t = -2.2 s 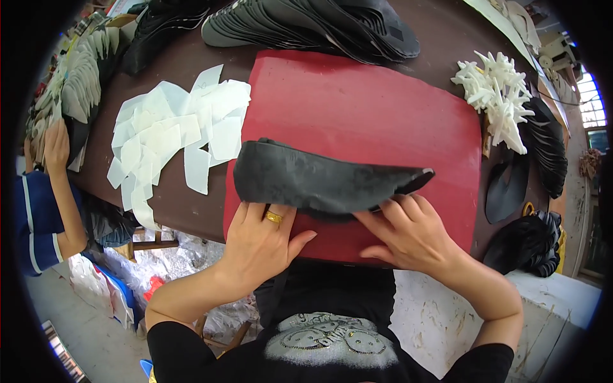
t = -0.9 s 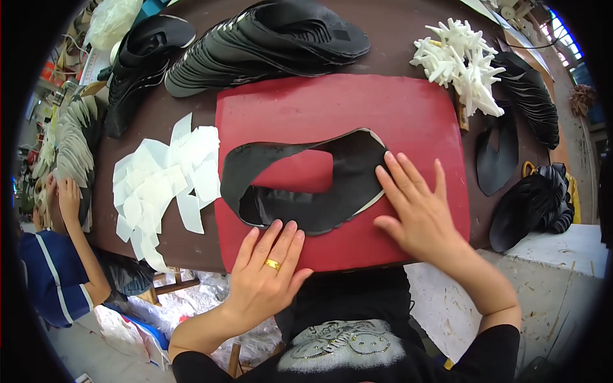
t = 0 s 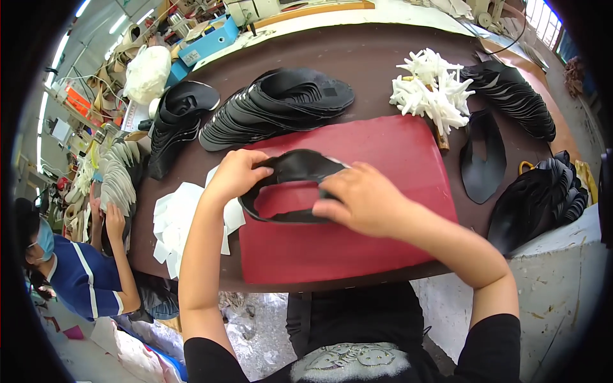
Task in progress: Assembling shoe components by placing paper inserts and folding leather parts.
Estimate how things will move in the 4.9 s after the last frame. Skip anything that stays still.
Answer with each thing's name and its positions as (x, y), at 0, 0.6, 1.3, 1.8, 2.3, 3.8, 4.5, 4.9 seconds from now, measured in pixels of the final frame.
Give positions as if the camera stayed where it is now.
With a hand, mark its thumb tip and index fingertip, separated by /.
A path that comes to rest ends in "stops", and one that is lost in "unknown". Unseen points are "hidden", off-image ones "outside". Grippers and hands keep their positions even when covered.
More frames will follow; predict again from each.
black leather shoe upper: (297, 184) (344, 241) (324, 166) (368, 206) (372, 217) (301, 175) (311, 194) (324, 188)
left hand: (262, 175)/(263, 162) (312, 229)/(311, 230) (300, 198)/(310, 197) (304, 210)/(324, 212) (318, 229)/(337, 215) (281, 229)/(252, 203) (301, 253)/(303, 240) (306, 252)/(311, 242)
right hand: (327, 200)/(323, 174) (348, 210)/(348, 207) (347, 203)/(346, 187) (333, 208)/(339, 209) (333, 228)/(343, 231) (325, 259)/(309, 243) (342, 243)/(331, 232) (344, 249)/(332, 239)

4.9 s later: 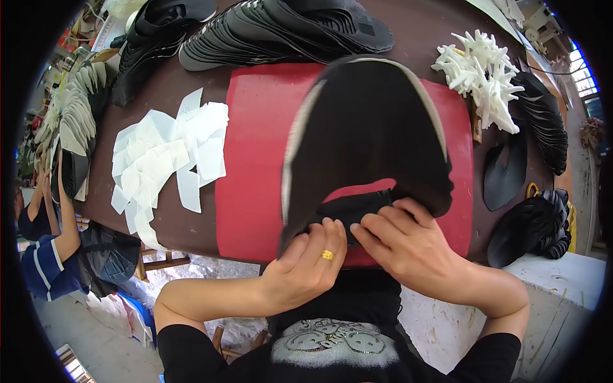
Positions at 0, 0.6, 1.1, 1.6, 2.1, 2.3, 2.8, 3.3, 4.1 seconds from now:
black leather shoe upper: (364, 148) (288, 146) (355, 155) (325, 212) (326, 199) (282, 160) (253, 192) (395, 301) (291, 184)
left hand: (321, 239)/(331, 226) (340, 232)/(344, 225) (250, 224)/(274, 220) (216, 232)/(252, 254) (180, 244)/(252, 266) (186, 227)/(248, 213) (194, 265)/(233, 237) (200, 267)/(263, 263) (252, 248)/(282, 218)
right hand: (378, 244)/(365, 227) (407, 226)/(409, 204) (354, 270)/(345, 261) (330, 292)/(320, 293) (337, 299)/(323, 303) (348, 278)/(334, 282) (399, 263)/(395, 258) (371, 208)/(360, 190) (355, 189)/(357, 199)

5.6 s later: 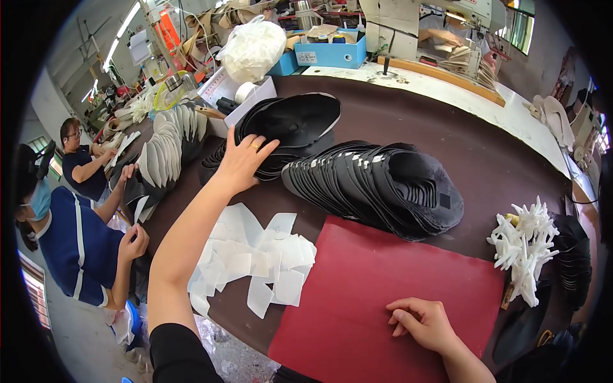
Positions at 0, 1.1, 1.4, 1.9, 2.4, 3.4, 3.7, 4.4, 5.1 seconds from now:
black leather shoe upper: (289, 120) (291, 120) (317, 139) (311, 123) stops
black shoe upper with white toe lining: hidden hidden hidden (459, 209) (487, 232) outside outside stops
large stack of black and grey shoe uppers: (375, 187) (408, 195) (414, 194) (408, 184) (423, 190) (411, 199) stops
smaller stack of folded black shoe uppers: (254, 153) (237, 153) (253, 156) (259, 148) stops
left hand: (248, 170)/(265, 145) (279, 157)/(277, 132) (300, 167)/(299, 148) (408, 230)/(434, 213) (428, 256)/(454, 240) outside (204, 345)/(203, 335) (172, 321)/(167, 313) (167, 315)/(171, 310)
right hand: (397, 317)/(390, 308) (416, 247)/(420, 213) (420, 241)/(425, 209) (465, 232)/(458, 223) (484, 254)/(481, 243) (382, 365)/(374, 356) (252, 329)/(247, 321) (184, 302)/(174, 294) (180, 326)/(184, 326)

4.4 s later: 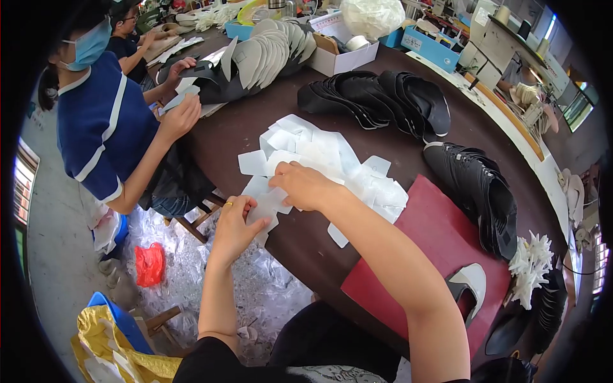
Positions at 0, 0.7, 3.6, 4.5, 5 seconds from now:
black shoe upper with white toe lining: (463, 295) (463, 295) (518, 277) (509, 279) (506, 280)
white paper insert: (261, 206) (293, 214) (533, 329) (515, 318) (513, 327)
left hand: (258, 217)/(253, 205) (266, 205)/(274, 200) (518, 326)/(514, 325) (504, 311)/(500, 305) (512, 306)/(517, 286)
right hand: (287, 196)/(275, 184) (303, 219)/(306, 219) (543, 317)/(551, 311) (525, 324)/(523, 321) (501, 322)/(505, 319)

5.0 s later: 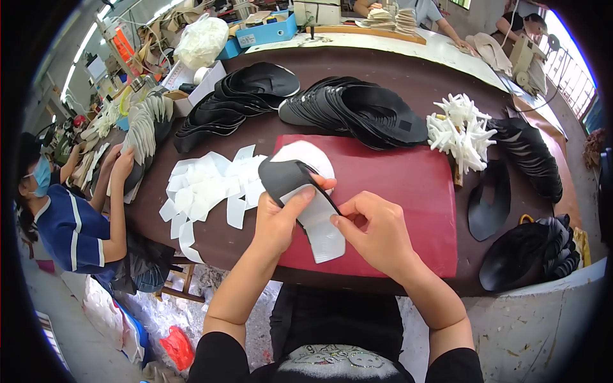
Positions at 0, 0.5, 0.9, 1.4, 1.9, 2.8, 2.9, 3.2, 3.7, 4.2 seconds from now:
black shoe upper with white toe lining: (299, 182) (302, 191) (331, 213) (348, 185) (320, 212) (392, 181) (392, 181) (409, 171) (427, 175) (410, 184)
white paper insert: (318, 222) (309, 211) (309, 234) (336, 191) (360, 190) (411, 187) (411, 187) (443, 183) (459, 175) (443, 194)
left hand: (310, 201)/(320, 178) (293, 215)/(299, 200) (306, 220)/(316, 209) (297, 253)/(314, 245) (336, 202)/(349, 194) (369, 230)/(384, 227) (365, 200)/(382, 189) (400, 208)/(410, 190) (434, 185)/(435, 172) (407, 200)/(417, 178)
right hand: (344, 223)/(344, 217) (366, 194)/(366, 209) (352, 217)/(352, 220) (369, 192)/(367, 192) (374, 211)/(374, 207) (486, 136)/(489, 132) (483, 135)/(486, 132) (480, 152)/(480, 151) (483, 155)/(479, 153) (479, 171)/(474, 164)

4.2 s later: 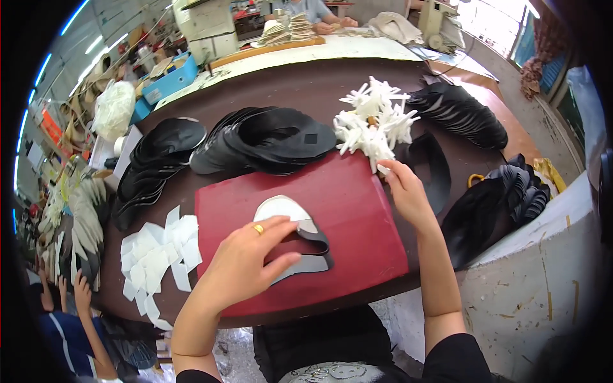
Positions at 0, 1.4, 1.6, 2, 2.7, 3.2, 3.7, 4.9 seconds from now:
black shoe upper with white toe lining: (292, 237) (285, 246) (287, 243) (287, 246) (273, 257) (267, 266) (259, 269) (314, 233)
white paper insert: (302, 265) (274, 282) (280, 278) (285, 275) (253, 287) (246, 297) (239, 296) hidden
small white foam strip: (383, 169) (286, 253) (293, 249) (294, 247) (272, 245) (271, 249) (265, 257) hidden
left hand: (294, 254)/(300, 226) (279, 265)/(284, 248) (284, 260)/(286, 245) (284, 259)/(287, 246) (259, 276)/(260, 256) (257, 284)/(261, 261) (249, 276)/(251, 262) (292, 199)/(292, 170)
right hand: (390, 176)/(383, 170) (299, 256)/(297, 245) (306, 251)/(306, 240) (308, 248)/(311, 234) (278, 261)/(273, 262) (273, 259)/(269, 262) (276, 255)/(271, 243) (379, 228)/(384, 227)

